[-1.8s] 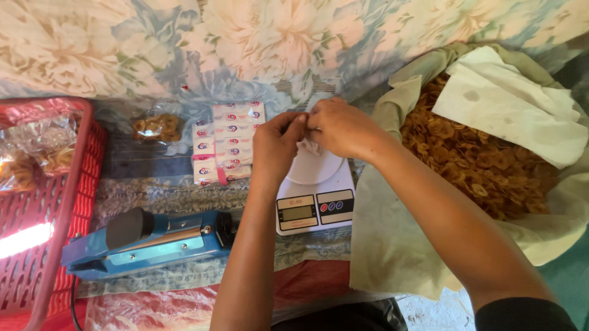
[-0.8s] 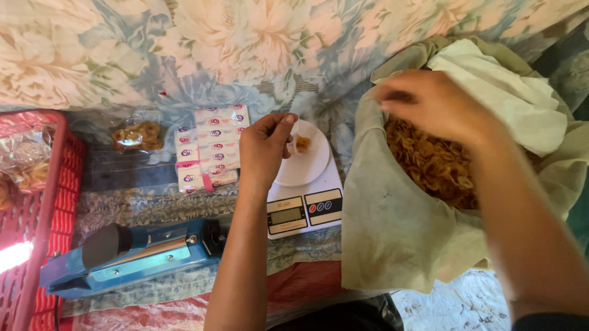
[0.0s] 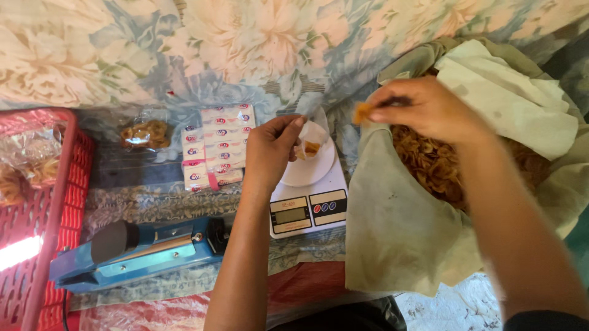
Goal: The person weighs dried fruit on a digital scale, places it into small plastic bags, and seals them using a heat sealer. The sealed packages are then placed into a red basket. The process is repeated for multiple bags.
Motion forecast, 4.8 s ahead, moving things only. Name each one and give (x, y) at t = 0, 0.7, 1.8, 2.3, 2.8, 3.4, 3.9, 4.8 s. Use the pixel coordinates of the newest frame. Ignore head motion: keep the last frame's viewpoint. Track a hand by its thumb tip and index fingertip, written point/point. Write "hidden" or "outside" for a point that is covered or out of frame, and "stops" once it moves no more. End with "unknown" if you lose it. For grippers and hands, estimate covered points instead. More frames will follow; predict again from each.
small clear plastic bag of dried fruit: (311, 143) (305, 143) (311, 142) (310, 142) (309, 141) (306, 144) (293, 149) (313, 132)
pinch of dried fruit chips: hidden hidden hidden hidden (460, 154) (315, 107) hidden hidden
left hand: (300, 120)/(305, 121) (286, 115)/(290, 114) (301, 119)/(304, 122) (303, 119)/(305, 122) (300, 118)/(304, 122) (294, 121)/(300, 121) (285, 121)/(290, 119) (298, 117)/(303, 116)
right hand: (373, 116)/(367, 110) (317, 133)/(314, 121) (454, 148)/(443, 142) (466, 168)/(461, 165) (470, 157)/(467, 155) (328, 114)/(321, 101) (298, 147)/(300, 140) (333, 128)/(328, 120)

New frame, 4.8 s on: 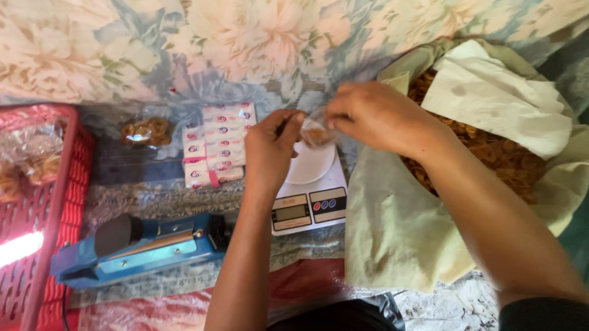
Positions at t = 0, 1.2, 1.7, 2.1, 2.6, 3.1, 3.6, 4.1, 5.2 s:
small clear plastic bag of dried fruit: (315, 133) (306, 147) (303, 148) (302, 150) (301, 153) (303, 154) (297, 153) (298, 151) (303, 153)
pinch of dried fruit chips: hidden hidden hidden (418, 135) (306, 136) (303, 132) (301, 127) hidden hidden
left hand: (300, 118)/(305, 118) (297, 120)/(301, 121) (293, 122)/(297, 123) (292, 123)/(296, 124) (291, 125)/(295, 124) (295, 127)/(298, 124) (286, 126)/(291, 123) (285, 131)/(286, 124) (280, 120)/(286, 123)
right hand: (335, 129)/(330, 122) (445, 137)/(448, 118) (455, 169)/(446, 160) (420, 134)/(417, 130) (308, 135)/(309, 127) (329, 127)/(329, 129) (306, 127)/(303, 119) (298, 133)/(297, 124) (460, 164)/(451, 156)

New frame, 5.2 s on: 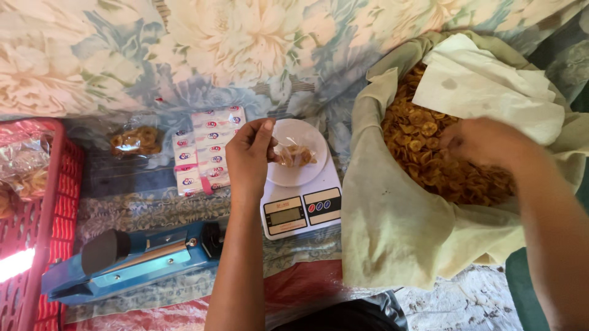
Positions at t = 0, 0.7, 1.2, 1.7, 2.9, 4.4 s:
small clear plastic bag of dried fruit: (293, 154) (297, 151) (301, 153) (292, 155) (298, 151) (285, 143)
pinch of dried fruit chips: hidden (437, 151) (346, 106) hidden hidden hidden
left hand: (267, 122)/(274, 124) (278, 125)/(283, 126) (282, 124)/(283, 127) (277, 124)/(280, 128) (284, 126)/(287, 131) (293, 161)/(275, 132)
right hand: (451, 156)/(442, 148) (443, 153)/(441, 149) (356, 111)/(357, 99) (295, 146)/(300, 142) (352, 119)/(351, 103) (304, 139)/(296, 136)

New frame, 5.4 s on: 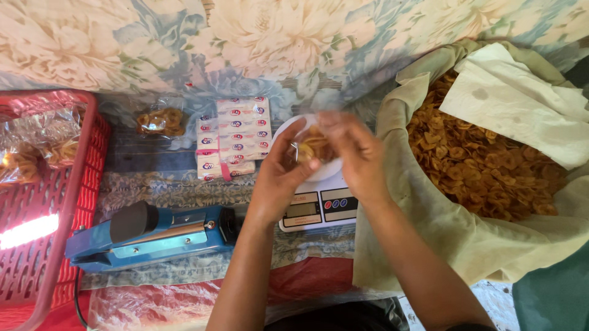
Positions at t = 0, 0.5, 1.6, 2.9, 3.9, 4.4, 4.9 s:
left hand: (318, 160)/(305, 123) (311, 153)/(297, 128) (301, 132)/(299, 126) (305, 126)/(303, 122) (305, 126)/(304, 121) (309, 139)/(302, 126) (303, 142)/(283, 115)
right hand: (341, 130)/(326, 122) (323, 131)/(316, 124) (353, 173)/(347, 159) (343, 212)/(332, 205) (365, 189)/(353, 187) (346, 162)/(339, 140) (345, 163)/(338, 137)

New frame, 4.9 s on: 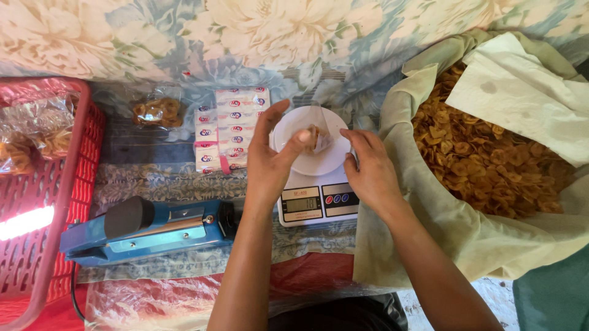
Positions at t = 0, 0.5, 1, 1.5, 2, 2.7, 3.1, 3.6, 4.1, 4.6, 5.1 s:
clump of dried fruit chips: hidden hidden hidden hidden hidden hidden hidden (474, 126) (463, 108) (317, 93) (328, 100)
left hand: (307, 134)/(286, 105) (297, 118)/(290, 99) (311, 121)/(306, 106) (310, 123)/(310, 109) (313, 124)/(312, 111) (314, 128)/(313, 115) (303, 124)/(303, 111) (283, 120)/(276, 104) (287, 112)/(280, 100) (308, 121)/(297, 113) (296, 119)/(296, 110)
right hand: (350, 157)/(343, 130) (472, 124)/(467, 111) (459, 140)/(442, 107) (470, 123)/(477, 104) (469, 166)/(485, 128) (479, 154)/(485, 135) (463, 149)/(459, 116) (480, 130)/(477, 125) (480, 102)/(467, 106) (329, 86)/(319, 90) (330, 102)/(331, 98)

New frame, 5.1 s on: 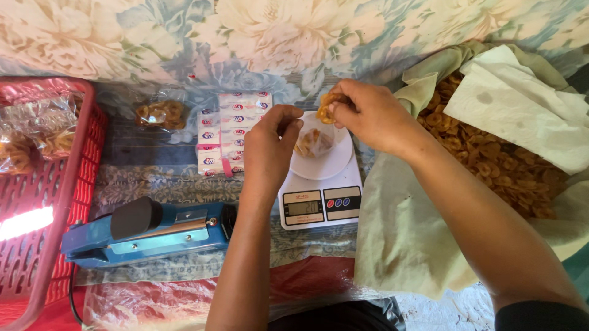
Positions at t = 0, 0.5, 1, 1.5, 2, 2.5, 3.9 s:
clump of dried fruit chips: (329, 107) (331, 108) (313, 123) hidden hidden hidden hidden
left hand: (298, 124)/(298, 116) (297, 141)/(305, 136) (302, 137)/(298, 112) (302, 134)/(296, 110) (299, 124)/(287, 104) (294, 123)/(283, 102) (290, 136)/(284, 119)
right hand: (331, 108)/(331, 104) (331, 110)/(338, 107) (316, 121)/(315, 113) (326, 136)/(316, 124) (339, 104)/(335, 94) (395, 102)/(395, 90) (339, 143)/(338, 133)

